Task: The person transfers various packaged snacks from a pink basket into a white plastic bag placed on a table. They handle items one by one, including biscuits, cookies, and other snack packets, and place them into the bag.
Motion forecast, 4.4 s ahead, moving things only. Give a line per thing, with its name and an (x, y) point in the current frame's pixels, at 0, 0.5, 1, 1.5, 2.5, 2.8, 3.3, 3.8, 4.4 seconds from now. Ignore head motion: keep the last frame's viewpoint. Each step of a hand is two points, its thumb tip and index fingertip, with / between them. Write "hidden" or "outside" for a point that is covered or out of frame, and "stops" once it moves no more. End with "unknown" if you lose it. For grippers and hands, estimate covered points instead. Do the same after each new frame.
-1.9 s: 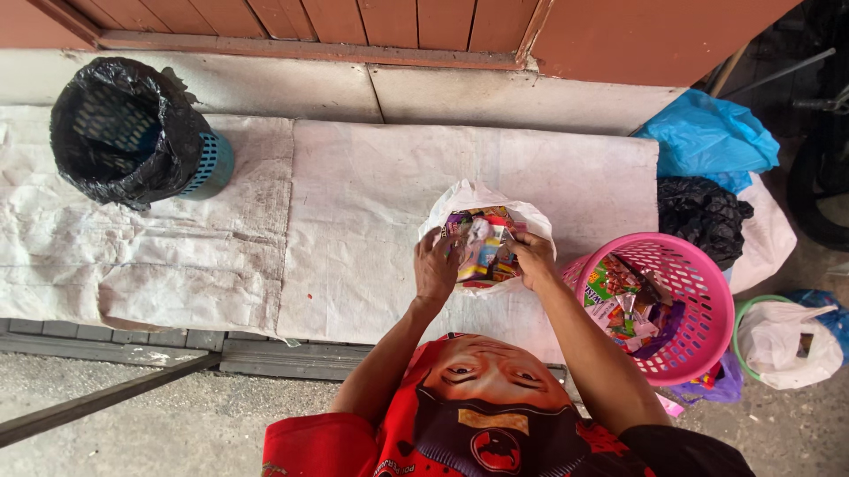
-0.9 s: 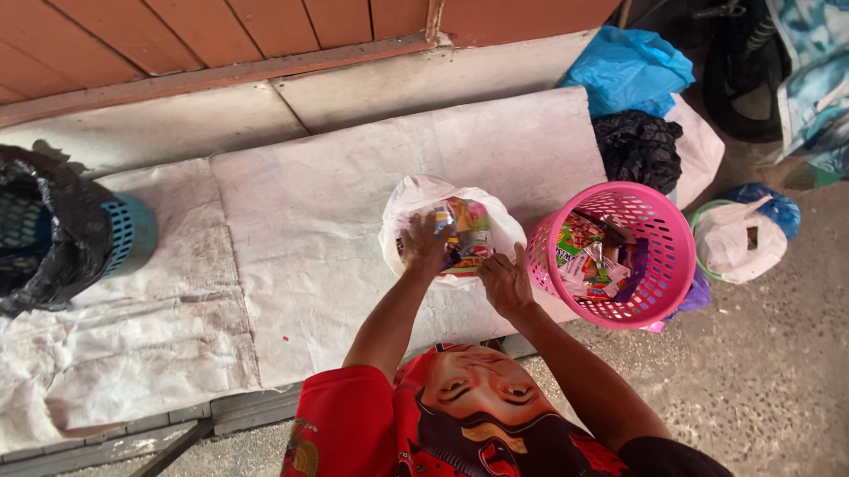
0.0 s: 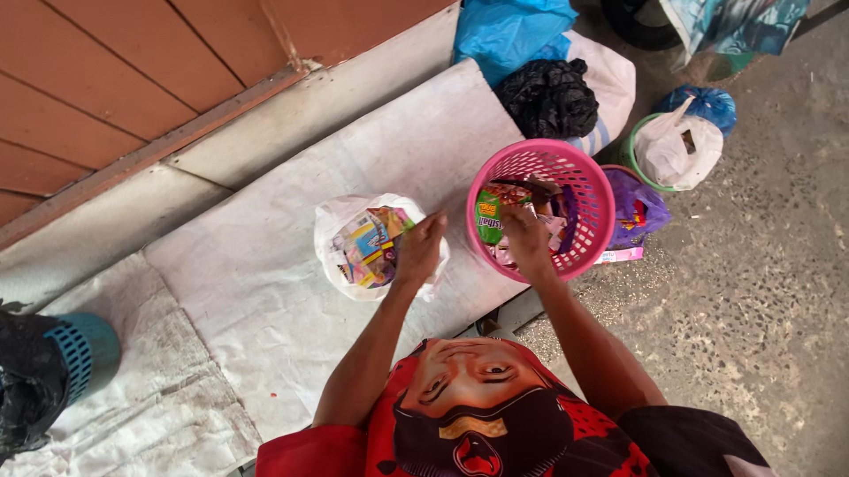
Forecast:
green Twistball snack packet: (497, 211) (497, 211) (500, 209) (502, 216) (499, 213) (419, 245) (377, 266) (382, 260) (389, 246)
left hand: (442, 221)/(443, 215) (487, 210)/(485, 214) (482, 219)/(465, 209) (482, 221)/(475, 215) (474, 211)/(475, 203) (394, 249)/(394, 240) (357, 278)/(344, 262) (390, 289)/(384, 261) (390, 283)/(395, 277)
right hand: (507, 219)/(500, 211) (541, 204)/(537, 209) (535, 242)/(531, 228) (517, 222)/(522, 215) (524, 182)/(524, 171) (452, 212)/(452, 204) (407, 238)/(405, 230) (418, 235)/(417, 217) (432, 240)/(432, 215)

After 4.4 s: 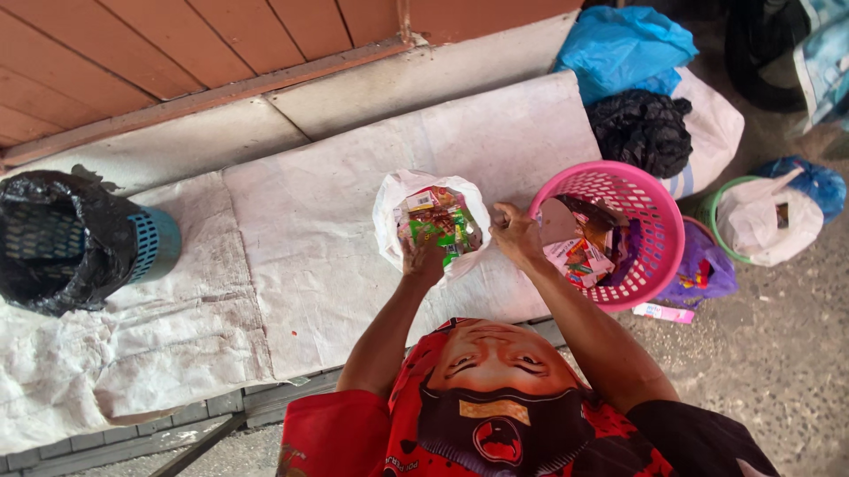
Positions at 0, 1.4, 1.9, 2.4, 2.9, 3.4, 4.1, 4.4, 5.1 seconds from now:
green Twistball snack packet: (446, 227) (432, 248) stops
bunch of white and red snack wrappers: (581, 261) (581, 261) (577, 259) (588, 243) (534, 239) (427, 238) (413, 228) (421, 234) (424, 218)
left hand: (437, 261)/(442, 258) (529, 232)/(528, 242) (537, 225)/(542, 233) (562, 238)/(558, 225) (513, 240)/(511, 228) (422, 256)/(416, 245) (435, 252)/(441, 228) (429, 234)/(435, 216) (477, 223)/(477, 214)
right hand: (492, 229)/(498, 207) (573, 255)/(573, 242) (576, 253)/(576, 243) (602, 238)/(600, 233) (562, 233)/(559, 224) (480, 238)/(480, 229) (470, 248)/(473, 235) (477, 250)/(481, 236) (584, 219)/(579, 217)

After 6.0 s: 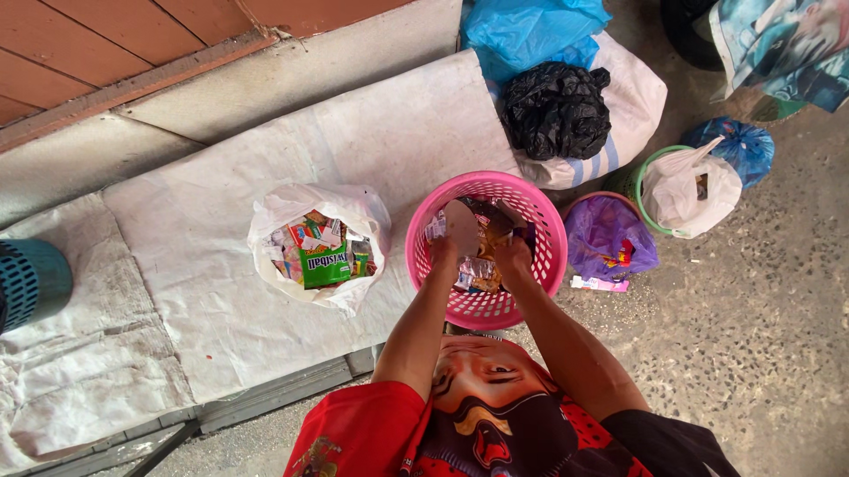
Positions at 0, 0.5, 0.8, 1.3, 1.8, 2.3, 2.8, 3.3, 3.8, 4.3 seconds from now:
gold and black chip bag with cardboard piece: (482, 241) (487, 241) (485, 245) (494, 256) (440, 267) (314, 265) (322, 274) (311, 287) (322, 263) (276, 272)
left hand: (450, 229)/(452, 233) (457, 237)/(461, 236) (469, 238)/(472, 232) (471, 244)/(477, 237) (424, 242)/(429, 233) (303, 244)/(302, 235) (286, 284)/(281, 264) (280, 263)/(272, 228) (283, 274)/(267, 232) (339, 288)/(336, 268)
right hand: (503, 244)/(506, 242) (490, 241)/(503, 234) (498, 242)/(499, 237) (520, 250)/(517, 239) (489, 244)/(487, 228) (375, 236)/(372, 227) (371, 240)/(370, 236) (354, 250)/(361, 227) (370, 233)/(372, 224) (352, 252)/(353, 235)

